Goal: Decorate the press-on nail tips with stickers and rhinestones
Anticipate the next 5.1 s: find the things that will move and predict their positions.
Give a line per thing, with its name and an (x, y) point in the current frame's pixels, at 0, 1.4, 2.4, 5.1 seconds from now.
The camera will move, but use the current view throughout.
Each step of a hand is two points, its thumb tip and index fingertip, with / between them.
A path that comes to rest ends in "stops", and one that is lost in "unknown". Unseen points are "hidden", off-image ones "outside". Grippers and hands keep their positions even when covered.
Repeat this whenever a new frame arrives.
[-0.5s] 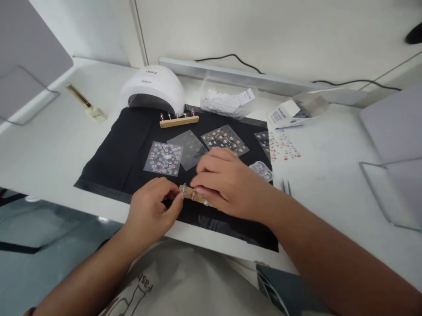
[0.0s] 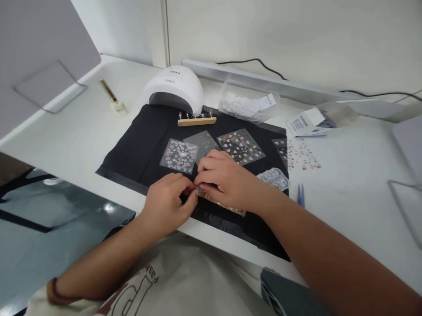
cream gel polish bottle: (119, 108) (119, 106) (205, 177) (184, 155)
gold ribbed brush cap: (108, 91) (109, 92) (273, 160) (219, 171)
left hand: (193, 188)/(192, 195) (127, 108)/(124, 109) (208, 179)/(201, 181) (188, 163)/(189, 162)
right hand: (198, 185)/(198, 190) (288, 172)/(282, 159) (261, 163)/(254, 158) (214, 174)/(214, 177)

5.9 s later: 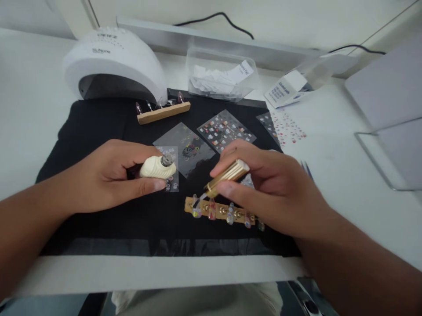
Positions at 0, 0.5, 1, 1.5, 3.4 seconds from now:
cream gel polish bottle: (161, 178) (164, 186) (168, 188) (164, 189) (159, 187)
gold ribbed brush cap: (228, 179) (272, 159) (237, 178) (268, 160) (227, 176)
right hand: (215, 179)/(218, 184) (266, 164)/(251, 153) (224, 185)/(221, 173) (259, 161)/(244, 162) (219, 175)/(225, 185)

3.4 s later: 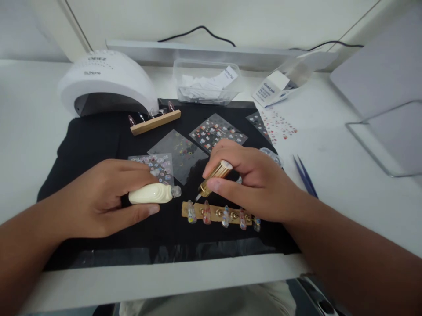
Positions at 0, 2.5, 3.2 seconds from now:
cream gel polish bottle: (153, 194) (155, 196) (161, 201)
gold ribbed brush cap: (215, 178) (242, 169) (238, 178)
left hand: (156, 201)/(155, 203) (158, 201)/(160, 201) (164, 209)/(155, 213)
right hand: (208, 178)/(214, 187) (235, 166)/(227, 169) (227, 181)/(219, 176)

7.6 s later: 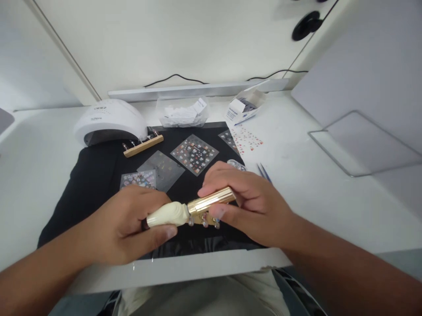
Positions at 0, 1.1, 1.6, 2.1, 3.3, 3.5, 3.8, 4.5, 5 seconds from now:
cream gel polish bottle: (169, 215) (149, 201) (149, 202) (149, 204) (155, 209) (160, 211) (160, 211) (155, 207) (155, 208)
gold ribbed brush cap: (211, 202) (211, 201) (209, 193) (212, 188) (221, 183) (219, 182) (211, 187) (206, 199) (212, 192)
left hand: (173, 221)/(156, 230) (152, 205)/(146, 210) (153, 206)/(142, 214) (154, 207)/(142, 213) (156, 213)/(151, 219) (159, 216)/(157, 221) (163, 216)/(156, 221) (158, 212)/(153, 216) (160, 213)/(155, 215)
right hand: (205, 208)/(200, 201) (202, 197)/(206, 202) (201, 193)/(205, 198) (203, 189)/(206, 196) (218, 181)/(211, 182) (219, 181)/(209, 180) (207, 187)/(200, 187) (198, 198)/(203, 204) (204, 189)/(206, 197)

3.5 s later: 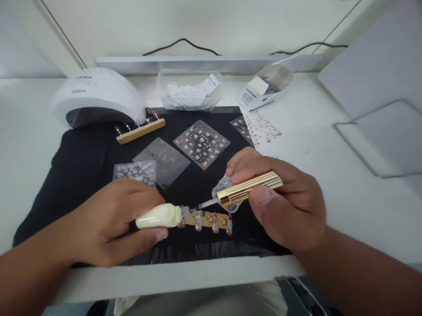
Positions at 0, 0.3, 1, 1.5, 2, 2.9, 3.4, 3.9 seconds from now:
cream gel polish bottle: (162, 216) (162, 216) (156, 210) (156, 212) (167, 216) (170, 216) (175, 221) (167, 217)
gold ribbed brush cap: (249, 189) (236, 194) (223, 205) (230, 196) (255, 192) (257, 189) (258, 194) (242, 203)
left hand: (161, 222)/(158, 229) (165, 222)/(156, 229) (160, 217)/(153, 221) (162, 219)/(156, 221) (171, 221)/(161, 225) (173, 224)/(169, 228) (182, 226)/(168, 230) (174, 222)/(162, 227)
right hand: (250, 187)/(233, 184) (231, 194)/(219, 192) (212, 204)/(217, 210) (220, 192)/(222, 202) (257, 191)/(238, 186) (261, 188)/(240, 185) (250, 187)/(239, 190) (229, 200)/(234, 208)

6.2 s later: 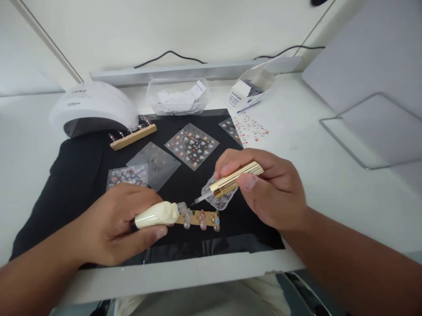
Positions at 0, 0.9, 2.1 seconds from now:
cream gel polish bottle: (159, 215) (154, 217) (148, 215)
gold ribbed brush cap: (236, 179) (250, 185) (229, 198)
right hand: (236, 175)/(223, 175) (238, 173)/(243, 188) (218, 189)/(232, 203)

